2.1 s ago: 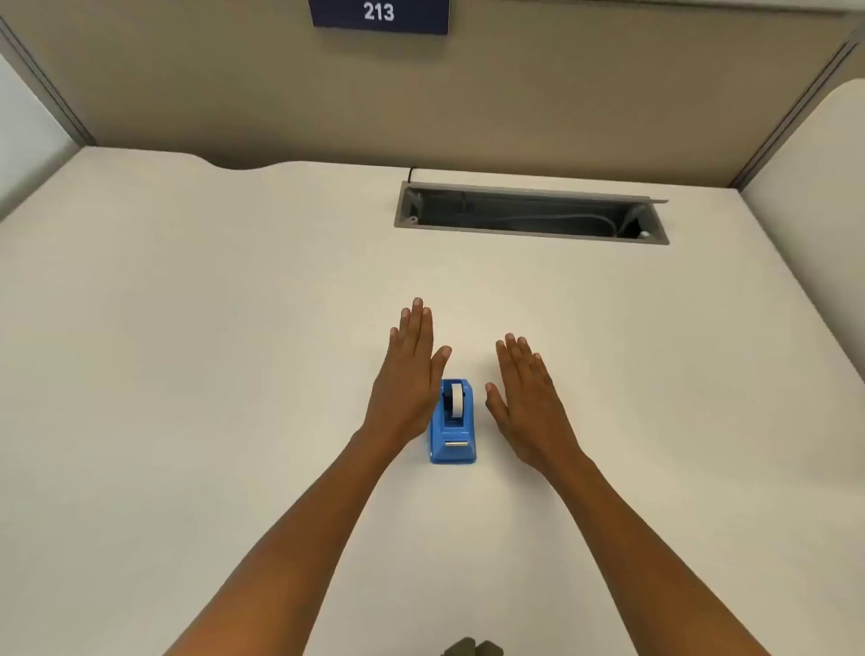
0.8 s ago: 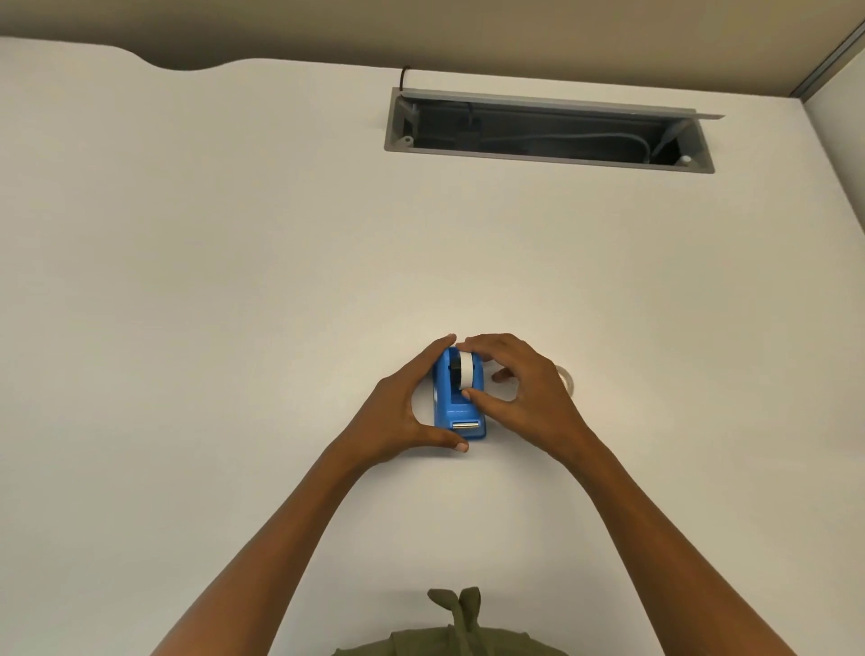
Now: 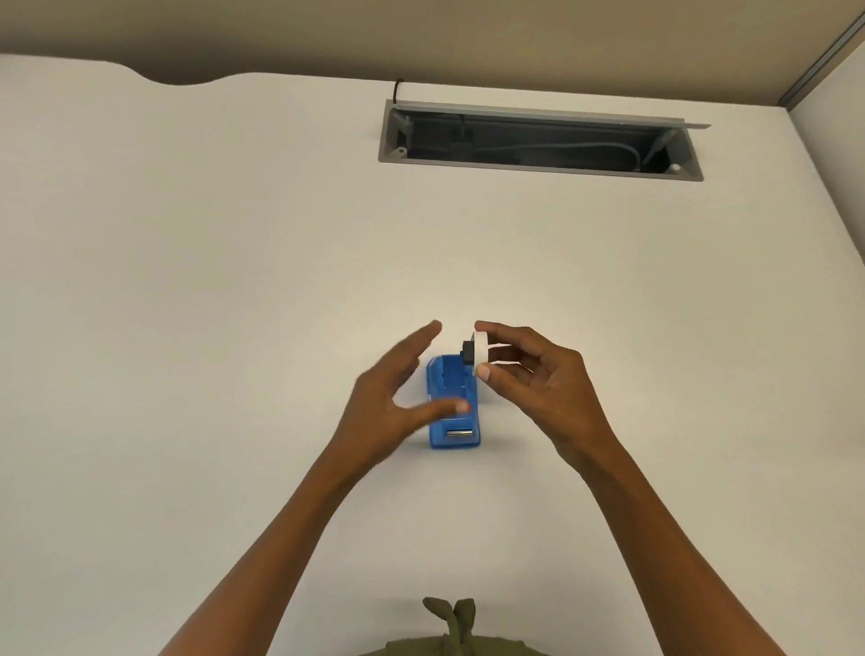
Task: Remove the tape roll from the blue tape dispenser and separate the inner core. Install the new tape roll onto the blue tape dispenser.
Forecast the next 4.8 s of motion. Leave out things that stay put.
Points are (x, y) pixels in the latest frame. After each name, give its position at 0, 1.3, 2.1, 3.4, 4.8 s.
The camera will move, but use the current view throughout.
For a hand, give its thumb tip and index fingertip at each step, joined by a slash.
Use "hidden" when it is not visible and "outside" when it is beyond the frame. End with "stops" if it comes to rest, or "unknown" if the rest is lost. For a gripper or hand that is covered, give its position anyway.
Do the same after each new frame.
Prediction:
small white tape roll: (481, 349) (485, 342) (492, 322) (453, 291) (449, 297)
black plastic inner core: (469, 352) (472, 346) (464, 350) (446, 358) (480, 371)
larger clear tape roll: (533, 393) (533, 393) (533, 393) (533, 393) (527, 372)
left hand: (469, 405)/(444, 325) (469, 345)/(474, 330) (455, 349)/(459, 336) (436, 360)/(440, 346) (473, 379)/(473, 352)
right hand: (478, 370)/(477, 328) (481, 360)/(479, 325) (488, 347)/(499, 301) (442, 310)/(457, 272) (520, 387)/(522, 339)

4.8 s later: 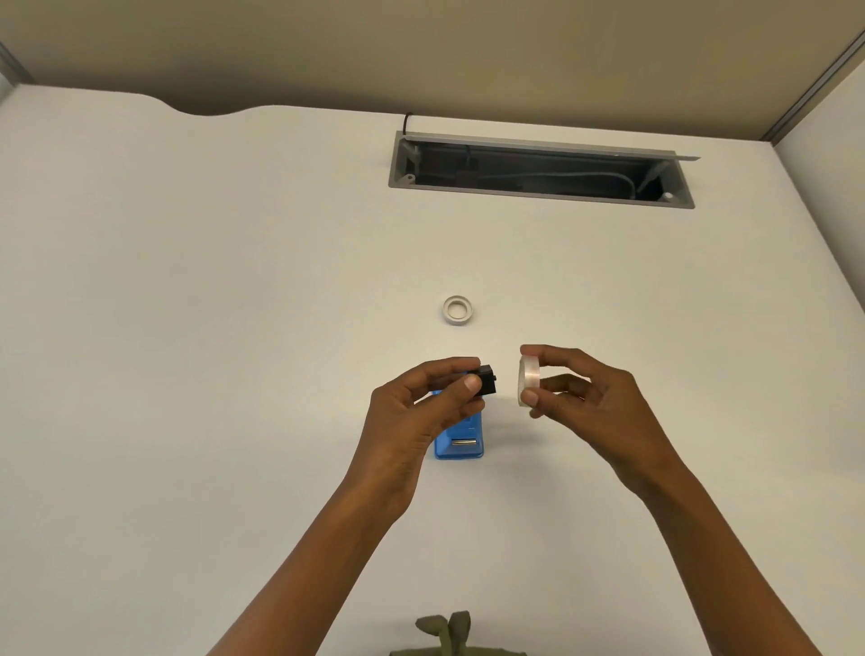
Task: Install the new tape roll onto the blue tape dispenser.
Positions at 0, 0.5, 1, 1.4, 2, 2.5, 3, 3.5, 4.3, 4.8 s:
black plastic inner core: (484, 380) (483, 385) (480, 388) (479, 396) (479, 407) (475, 388) (462, 383) (472, 385) (471, 374) (457, 380)
larger clear tape roll: (528, 380) (499, 380) (489, 390) (474, 421) (466, 407) (473, 388) (475, 382) (489, 381) (475, 374) (464, 380)
left hand: (478, 385)/(478, 362) (477, 388)/(478, 362) (477, 397)/(475, 368) (466, 426)/(467, 405) (455, 413)/(460, 388) (467, 403)/(465, 364) (466, 397)/(464, 359) (462, 392)/(464, 367) (452, 388)/(445, 352) (448, 408)/(437, 367)
right hand: (522, 396)/(524, 351) (503, 382)/(488, 355) (491, 385)/(476, 365) (475, 418)/(467, 393) (462, 429)/(473, 370) (477, 413)/(488, 384) (473, 407)/(477, 380) (485, 405)/(498, 341) (470, 398)/(475, 349) (459, 396)/(464, 356)

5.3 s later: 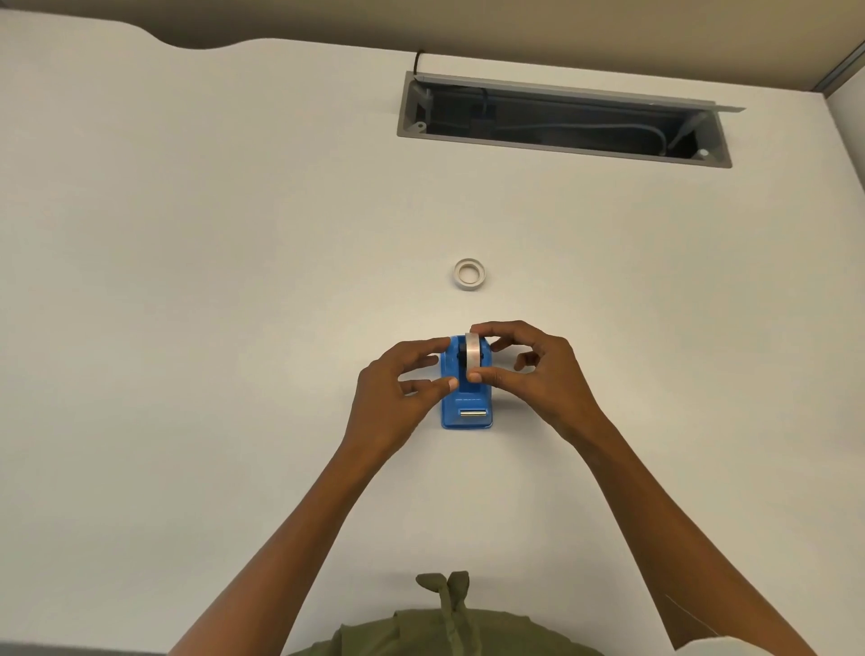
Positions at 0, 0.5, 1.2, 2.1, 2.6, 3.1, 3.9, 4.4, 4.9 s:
left hand: (455, 375)/(446, 336) (456, 374)/(445, 336) (472, 375)/(464, 333) (471, 366)/(464, 321) (472, 370)/(466, 330) (472, 370)/(471, 334) (468, 373)/(466, 330) (473, 368)/(473, 341) (470, 363)/(473, 333)
right hand: (468, 367)/(475, 328) (467, 369)/(473, 331) (468, 370)/(481, 313) (493, 365)/(471, 341) (485, 361)/(471, 333) (485, 362)/(476, 323) (472, 366)/(469, 337) (477, 354)/(469, 331) (480, 362)/(473, 344)

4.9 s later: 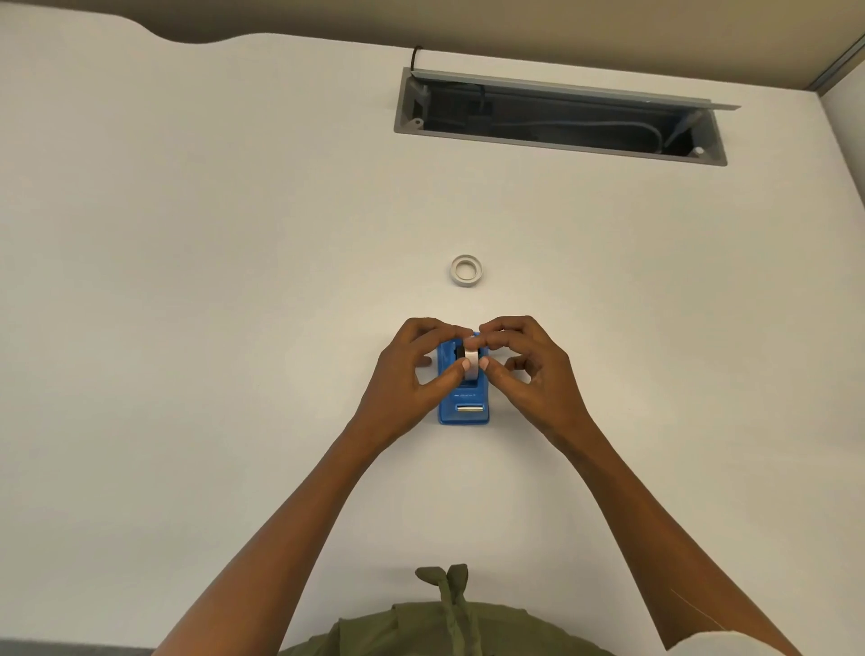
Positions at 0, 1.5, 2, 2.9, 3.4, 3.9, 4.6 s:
right hand: (477, 358)/(470, 339) (471, 357)/(470, 336) (475, 349)/(470, 327) (470, 359)/(473, 332) (476, 348)/(474, 336) (478, 333)/(470, 326) (490, 349)/(472, 328)

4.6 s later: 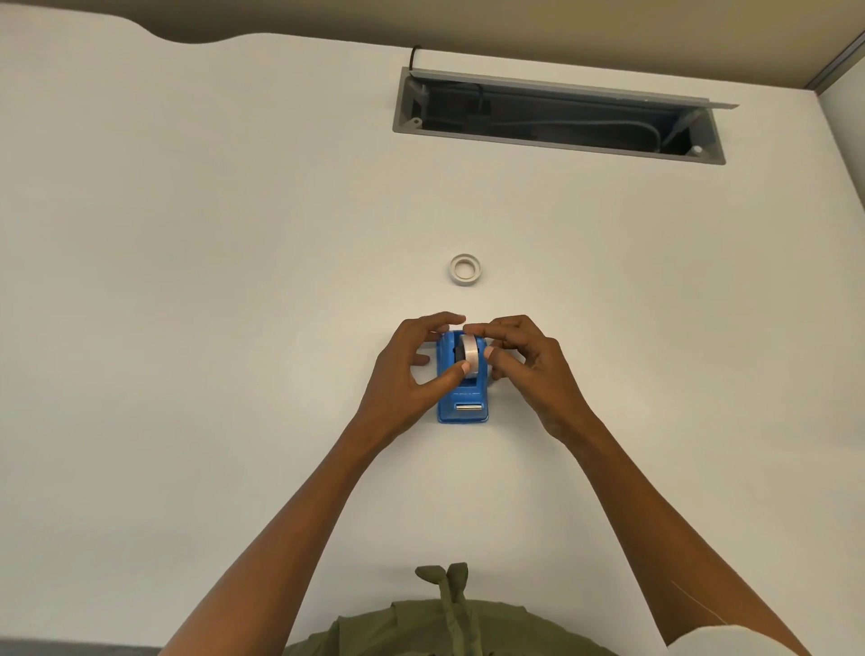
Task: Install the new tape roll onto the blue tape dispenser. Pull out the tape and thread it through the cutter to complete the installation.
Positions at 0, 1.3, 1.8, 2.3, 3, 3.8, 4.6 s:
right hand: (489, 348)/(471, 327) (468, 358)/(475, 334) (468, 358)/(475, 336) (485, 331)/(481, 328) (479, 357)/(475, 346) (505, 331)/(501, 335) (472, 355)/(466, 379)

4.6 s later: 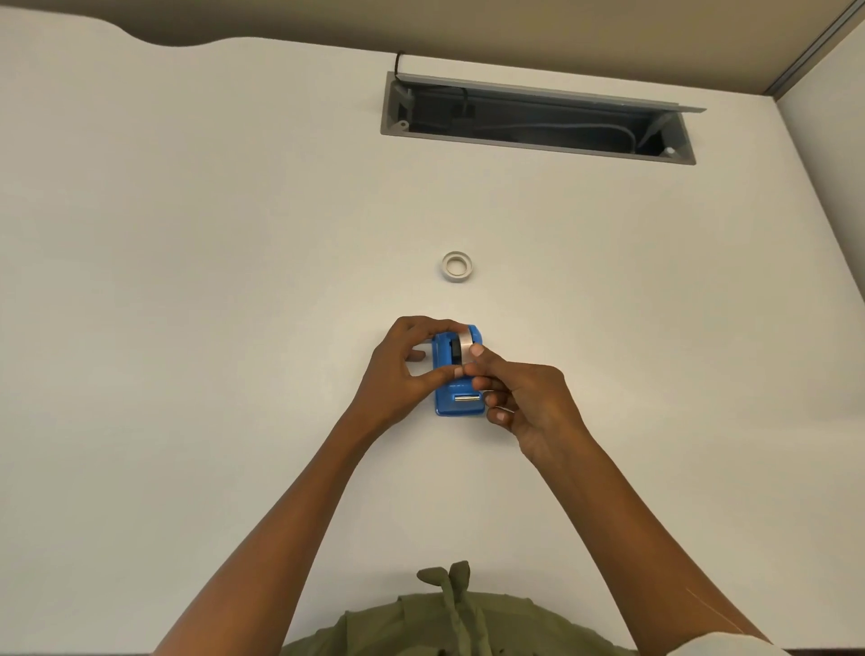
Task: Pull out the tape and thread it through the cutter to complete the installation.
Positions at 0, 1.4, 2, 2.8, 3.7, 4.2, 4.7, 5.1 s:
left hand: (462, 363)/(461, 324) (465, 369)/(457, 327) (464, 414)/(451, 323) (465, 411)/(453, 321) stops
right hand: (469, 346)/(464, 371) (464, 363)/(470, 372) (467, 372)/(474, 376) (474, 393)/(483, 402) (469, 416)/(472, 420) stops

